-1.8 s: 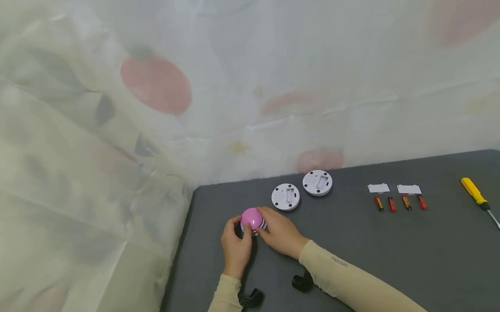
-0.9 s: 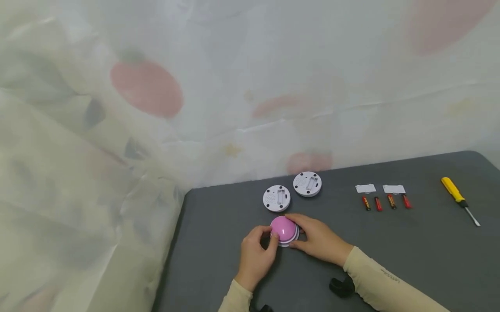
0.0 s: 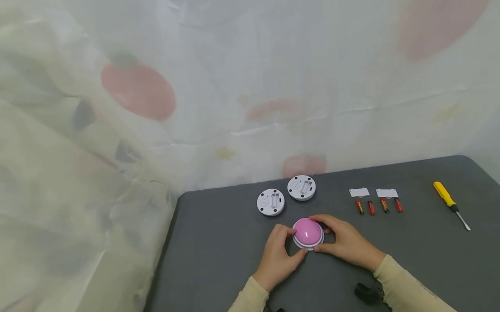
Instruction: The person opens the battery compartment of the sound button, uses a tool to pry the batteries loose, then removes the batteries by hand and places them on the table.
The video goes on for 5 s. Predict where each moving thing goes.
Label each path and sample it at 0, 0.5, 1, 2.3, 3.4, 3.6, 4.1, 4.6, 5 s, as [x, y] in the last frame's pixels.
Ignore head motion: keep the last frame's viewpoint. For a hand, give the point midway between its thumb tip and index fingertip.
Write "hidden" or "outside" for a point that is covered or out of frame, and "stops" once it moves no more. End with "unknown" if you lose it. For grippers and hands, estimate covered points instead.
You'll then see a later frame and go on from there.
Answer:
right hand: [306, 234] [307, 231] [309, 225] [310, 228] [303, 249] [303, 251] [299, 247] [299, 250] [301, 250]

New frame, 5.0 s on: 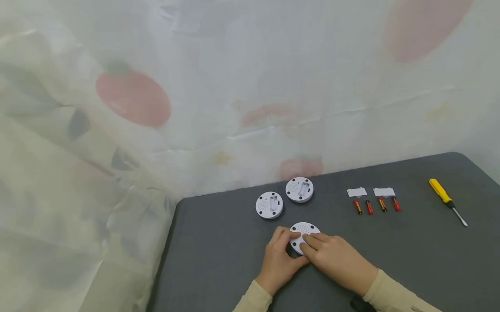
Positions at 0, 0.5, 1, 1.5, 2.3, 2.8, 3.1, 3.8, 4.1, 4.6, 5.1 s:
white battery cover: hidden hidden hidden [310, 231] [331, 214] [340, 216] stops
yellow-handled screwdriver: [446, 198] [446, 198] [446, 198] [446, 198] [446, 198] [446, 198] [446, 198] [446, 198] [448, 199] [444, 197] [426, 183]
right hand: [301, 252] [297, 251] [299, 245] [309, 239] [328, 220] [336, 224] [335, 219] [412, 187] [437, 195] [439, 197] [426, 183]

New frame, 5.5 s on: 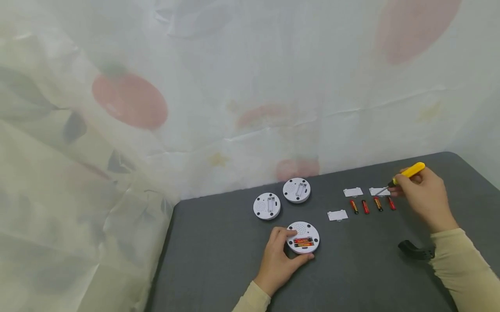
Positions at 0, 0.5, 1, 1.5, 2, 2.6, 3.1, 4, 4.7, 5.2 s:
yellow-handled screwdriver: [400, 178] [347, 199] [323, 220] [324, 221] [327, 217] [331, 215] [332, 213] [339, 208] [333, 216] [325, 222]
right hand: [393, 175] [341, 198] [316, 220] [317, 218] [322, 214] [326, 211] [329, 209] [336, 204] [327, 212] [318, 222]

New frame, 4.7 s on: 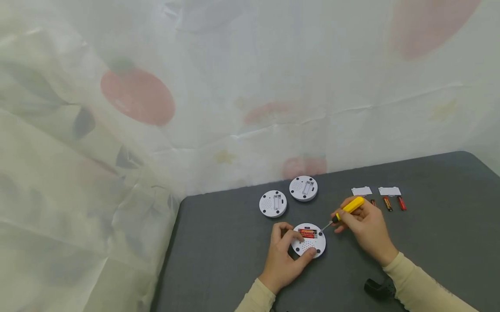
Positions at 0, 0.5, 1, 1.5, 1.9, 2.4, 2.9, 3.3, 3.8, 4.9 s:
yellow-handled screwdriver: [341, 215] [333, 221] [335, 218] [339, 215] [349, 207] [374, 186] [417, 188] [432, 194] [430, 194] [433, 198]
right hand: [335, 211] [325, 221] [329, 216] [333, 212] [341, 204] [367, 184] [408, 185] [426, 192] [413, 184] [309, 235]

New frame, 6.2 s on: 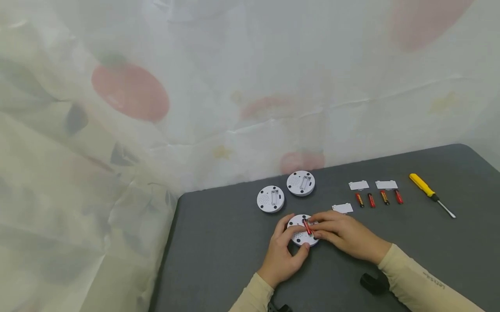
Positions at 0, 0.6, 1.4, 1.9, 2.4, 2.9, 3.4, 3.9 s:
red and orange battery: [314, 229] [319, 231] [341, 224] [341, 225] [340, 223] hidden hidden hidden
right hand: [307, 234] [312, 235] [334, 229] [333, 230] [323, 225] [302, 230] stops

